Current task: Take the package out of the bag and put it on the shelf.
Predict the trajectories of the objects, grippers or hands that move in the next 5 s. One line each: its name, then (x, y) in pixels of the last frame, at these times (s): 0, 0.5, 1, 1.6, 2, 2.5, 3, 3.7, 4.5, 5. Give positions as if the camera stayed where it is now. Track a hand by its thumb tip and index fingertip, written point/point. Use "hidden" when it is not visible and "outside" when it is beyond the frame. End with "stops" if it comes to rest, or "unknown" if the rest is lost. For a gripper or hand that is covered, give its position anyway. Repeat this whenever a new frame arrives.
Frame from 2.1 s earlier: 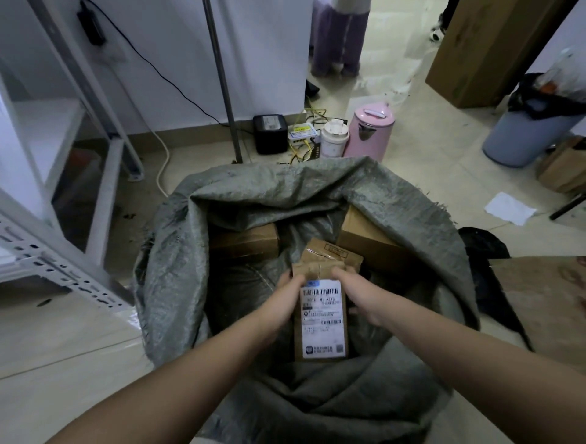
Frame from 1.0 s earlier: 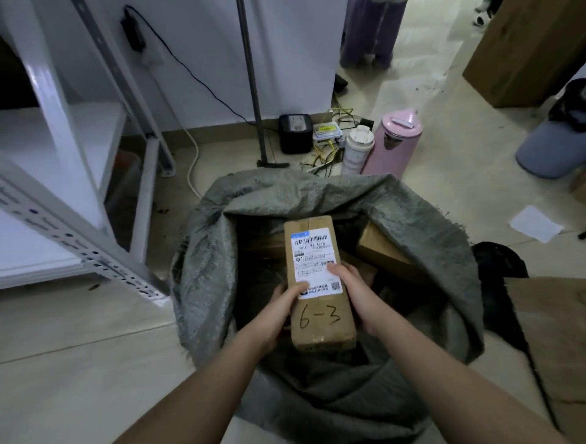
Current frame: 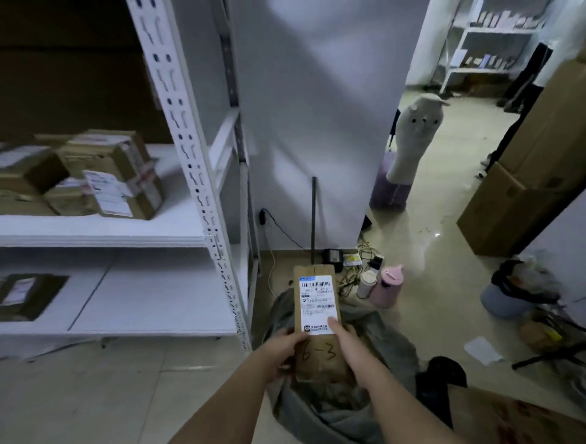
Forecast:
long cardboard package marked 6-3: (320, 325) (208, 351) outside outside outside outside outside (16, 308) (22, 298) (33, 293)
left hand: (309, 333)/(302, 333) (195, 368)/(200, 347) outside outside outside outside outside (16, 329)/(16, 317) (23, 328)/(26, 316) (24, 327)/(25, 315)
right hand: (327, 313)/(334, 323) (220, 351)/(245, 343) outside/(59, 364) outside outside outside outside/(10, 321) (27, 328)/(48, 312) (36, 314)/(53, 303) (38, 310)/(56, 299)

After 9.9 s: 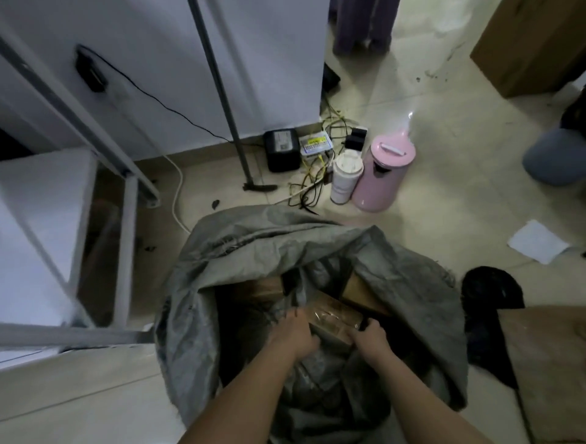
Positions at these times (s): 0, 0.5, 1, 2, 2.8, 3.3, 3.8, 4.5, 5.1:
left hand: (318, 333)/(302, 302) (320, 323)/(312, 310) (272, 323)/(252, 314) unknown
right hand: (347, 328)/(369, 320) (347, 322)/(366, 322) (428, 313)/(435, 335) unknown

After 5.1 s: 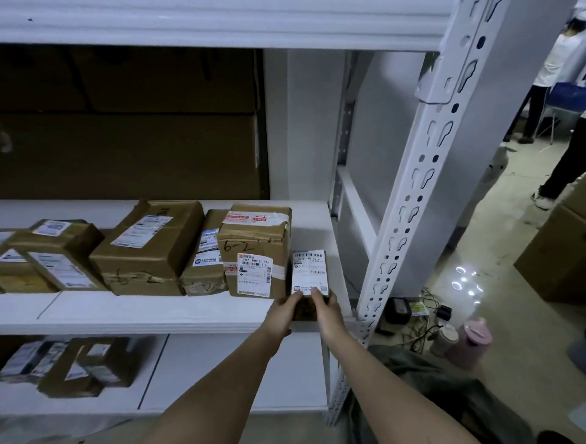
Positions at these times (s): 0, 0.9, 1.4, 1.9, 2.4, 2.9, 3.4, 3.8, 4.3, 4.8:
small printed cardboard package with white label: (309, 282) (307, 267) (306, 265) (305, 269) (305, 269) (305, 269) hidden hidden hidden hidden
gray-green woven sack: (444, 403) (444, 403) (444, 403) (444, 403) (444, 403) (444, 403) (444, 403) (444, 403) (447, 431) (449, 426)
left hand: (300, 290)/(299, 295) (291, 296)/(290, 294) (289, 299)/(290, 295) (336, 338)/(342, 346) outside outside/(551, 442) (529, 409)/(499, 397) (495, 432)/(478, 409) (480, 436)/(479, 409) (469, 434)/(466, 407)
right hand: (312, 288)/(314, 286) (308, 270)/(314, 273) (313, 266)/(322, 276) (357, 331)/(352, 335) outside outside (539, 435)/(539, 439) (500, 435)/(501, 428) (481, 434)/(479, 420) (490, 408)/(489, 395)

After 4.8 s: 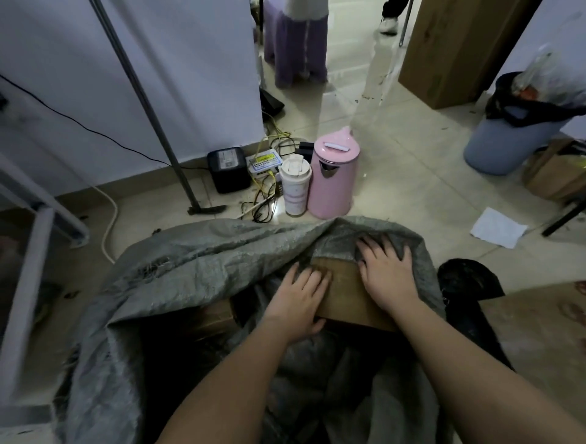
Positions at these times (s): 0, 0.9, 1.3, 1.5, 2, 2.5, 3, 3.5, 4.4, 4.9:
brown cardboard box marked 6-1: (353, 295) (349, 292) (306, 295) (299, 285) (308, 302) hidden hidden hidden hidden hidden
gray-green woven sack: (261, 339) (257, 335) (252, 341) (252, 348) outside stops
left hand: (323, 326)/(319, 278) (324, 316)/(330, 248) (282, 317)/(291, 250) (279, 312)/(279, 243) (285, 308)/(257, 269) (110, 160)/(179, 329) unknown
right hand: (359, 263)/(358, 242) (378, 274)/(362, 263) (389, 268)/(382, 253) (382, 281)/(377, 262) (390, 245)/(374, 252) (381, 192)/(350, 242) unknown

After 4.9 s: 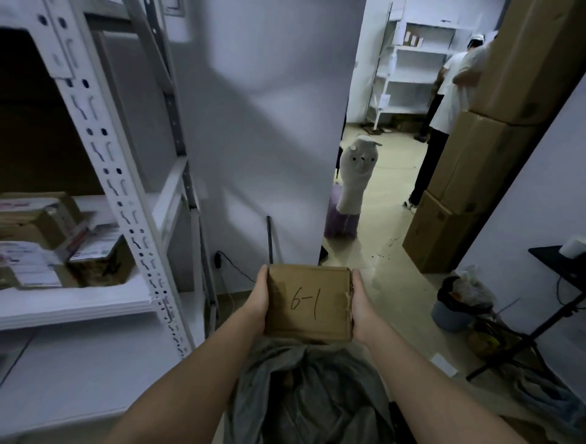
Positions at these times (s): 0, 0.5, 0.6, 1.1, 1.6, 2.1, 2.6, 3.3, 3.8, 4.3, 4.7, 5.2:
brown cardboard box marked 6-1: (309, 303) (265, 337) (242, 343) outside hidden hidden outside outside outside outside outside outside
left hand: (268, 266)/(288, 292) (197, 293)/(228, 319) (158, 298)/(200, 323) outside unknown
right hand: (352, 272)/(357, 289) (332, 285)/(297, 308) (314, 284)/(277, 307) outside/(83, 265) unknown

